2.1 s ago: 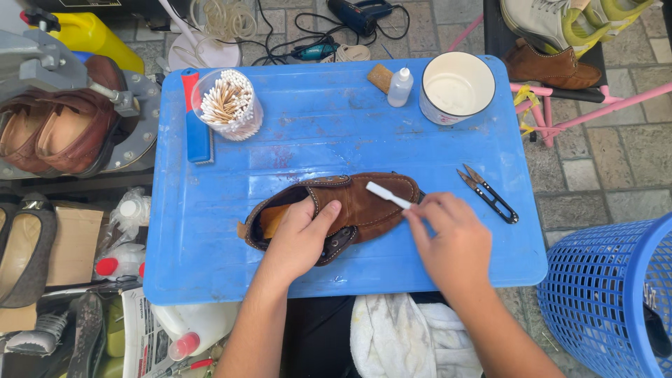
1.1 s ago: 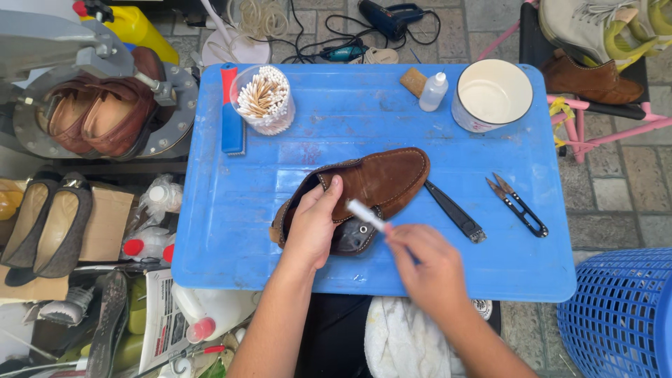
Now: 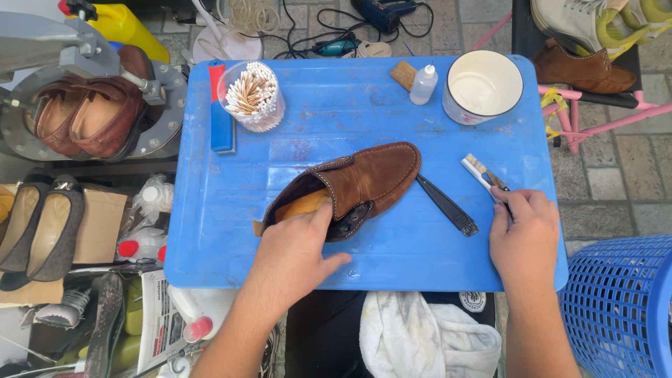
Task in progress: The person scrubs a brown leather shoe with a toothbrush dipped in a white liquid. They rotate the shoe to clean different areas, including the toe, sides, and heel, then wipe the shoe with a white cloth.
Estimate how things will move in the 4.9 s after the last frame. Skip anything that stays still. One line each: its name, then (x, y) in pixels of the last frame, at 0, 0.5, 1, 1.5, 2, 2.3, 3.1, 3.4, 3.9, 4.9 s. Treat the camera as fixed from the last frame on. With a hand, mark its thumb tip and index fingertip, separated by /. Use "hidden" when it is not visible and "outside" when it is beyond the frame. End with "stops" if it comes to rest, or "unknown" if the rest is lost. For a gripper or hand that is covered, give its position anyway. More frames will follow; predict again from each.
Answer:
brown suede ankle shoe: (342, 193) (345, 181) (352, 194) (358, 189) (381, 199) (396, 193) (389, 188) (361, 189) (341, 176) (317, 175)
white toothbrush: (494, 191) (495, 194) (495, 194) (495, 194) (495, 194) (495, 194) (495, 194) (495, 194) (513, 191) (508, 137)
left hand: (348, 253)/(328, 209) (305, 170)/(311, 168) (331, 195)/(305, 168) (355, 237)/(321, 193) (344, 251)/(274, 213) (367, 263)/(324, 200) (372, 265)/(331, 199) (364, 243)/(337, 210) (373, 215)/(386, 206) (388, 215)/(354, 186)
right hand: (496, 207)/(494, 190) (415, 219)/(450, 159) (391, 182)/(400, 150) (393, 187)/(405, 159) (439, 194)/(431, 151) (467, 177)/(424, 145) (431, 178)/(401, 172) (439, 187)/(428, 180) (505, 199)/(515, 190) (512, 144)/(513, 129)

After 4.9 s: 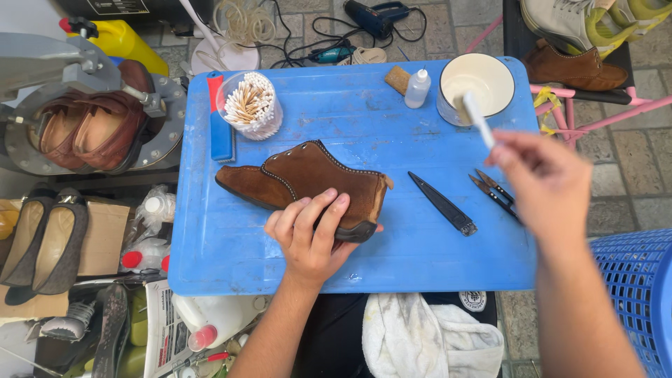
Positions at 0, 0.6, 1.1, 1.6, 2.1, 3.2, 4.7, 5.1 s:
white toothbrush: (491, 145) (421, 226) (418, 223) (408, 226) (410, 227) (411, 221) (415, 219) (410, 232)
left hand: (380, 224)/(344, 197) (380, 218)/(344, 191) (382, 230)/(339, 201) (378, 233)/(336, 204) (379, 233)/(340, 210) (377, 234)/(336, 210) (382, 235)/(349, 207) (375, 231)/(336, 202)
right hand: (498, 151)/(498, 136) (411, 228)/(410, 217) (407, 226)/(406, 214) (400, 232)/(399, 223) (401, 229)/(403, 219) (402, 225)/(403, 217) (407, 222)/(409, 213) (402, 238)/(404, 228)

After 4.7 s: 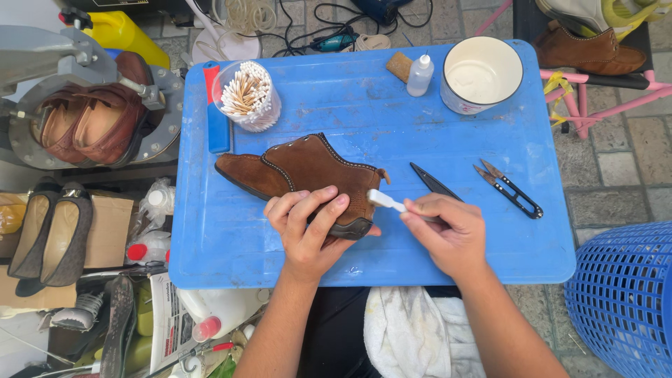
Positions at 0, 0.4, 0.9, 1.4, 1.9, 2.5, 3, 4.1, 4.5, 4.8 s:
brown suede ankle shoe: (302, 180) (295, 174) (291, 173) (294, 177) (293, 178) (293, 195) (292, 193) (299, 194) (295, 208) (289, 221)
white toothbrush: (414, 212) (411, 226) (395, 215) (401, 195) (399, 194) (409, 193) (421, 209) (527, 86) (519, 81) (492, 119)
left hand: (382, 229)/(345, 200) (374, 224)/(332, 195) (371, 221)/(327, 194) (378, 228)/(335, 201) (378, 229)/(334, 204) (382, 227)/(332, 222) (379, 240)/(337, 236) (323, 215)/(284, 152) (312, 211)/(271, 159) (346, 193)/(363, 159)
right hand: (407, 214)/(410, 206) (403, 230)/(405, 221) (389, 221)/(391, 211) (400, 203)/(402, 196) (399, 200)/(401, 195) (408, 205)/(408, 189) (380, 234)/(383, 199) (524, 90)/(520, 85) (524, 80)/(518, 72) (494, 128)/(498, 112)

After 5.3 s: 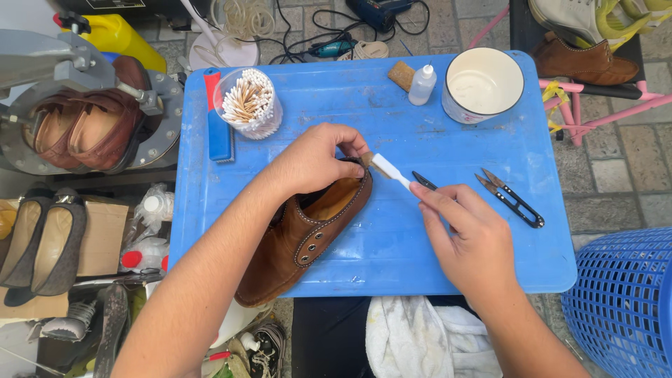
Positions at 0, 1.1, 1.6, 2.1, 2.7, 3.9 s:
white toothbrush: (412, 188) (392, 185) (396, 190) (405, 195) (400, 187) (402, 190)
left hand: (361, 176)/(364, 159) (358, 173)/(364, 157) (358, 168)/(365, 155) (360, 172)/(365, 159) (361, 173)/(366, 159) (354, 172)/(344, 158)
right hand: (423, 207)/(413, 186) (399, 203)/(393, 187) (401, 206)/(397, 192) (412, 212)/(407, 197) (408, 201)/(405, 190) (405, 201)/(400, 184)

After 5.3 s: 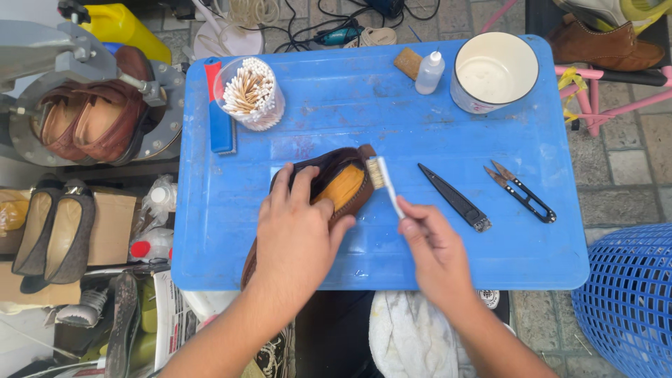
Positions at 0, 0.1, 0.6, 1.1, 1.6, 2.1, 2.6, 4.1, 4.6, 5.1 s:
brown suede ankle shoe: (307, 213) (312, 195) (301, 214) (300, 215) (301, 212) (302, 214) (310, 209) (321, 212) (322, 211) (316, 202)
white toothbrush: (399, 210) (411, 204) (410, 190) (395, 218) (418, 196) (352, 224) (347, 220) (355, 213) (366, 193) (340, 243)
left hand: (356, 225)/(328, 210) (340, 218)/(326, 207) (326, 199)/(318, 192) (324, 180)/(317, 188) (321, 163)/(316, 183) (313, 156)/(328, 171) (312, 144)/(331, 159) (328, 147)/(337, 167) (329, 151)/(339, 168) (316, 135)/(329, 149)
right hand: (402, 227)/(397, 204) (415, 220)/(411, 200) (419, 203)/(420, 193) (409, 223)/(411, 214) (421, 203)/(424, 195) (364, 236)/(351, 214) (360, 231)/(352, 219) (371, 211)/(364, 203) (377, 207)/(365, 192) (354, 245)/(347, 234)

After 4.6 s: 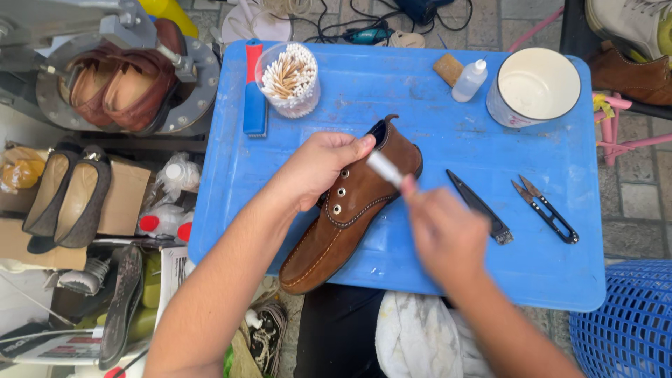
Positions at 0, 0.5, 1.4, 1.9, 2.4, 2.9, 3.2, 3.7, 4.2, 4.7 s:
brown suede ankle shoe: (351, 202) (345, 192) (346, 188) (371, 138) (366, 134) (360, 134) (374, 146) (406, 142) (417, 154) (434, 159)
white toothbrush: (406, 188) (371, 235) (458, 194) (463, 211) stops
left hand: (366, 141)/(372, 160) (354, 124)/(363, 140) (347, 117)/(359, 134) (320, 99)/(346, 103) (415, 208)/(376, 167) (405, 196)/(383, 179) (406, 216)/(386, 194) (413, 219)/(384, 185) (403, 225)/(394, 204) (414, 230)/(401, 197)
right hand: (410, 203)/(401, 187) (381, 239)/(376, 227) (462, 205)/(462, 187) (404, 247)/(412, 175) (404, 243)/(414, 185) (426, 227)/(405, 180) (437, 211)/(403, 172) (425, 223)/(409, 175) (419, 232)/(420, 177) (434, 230)/(423, 177)

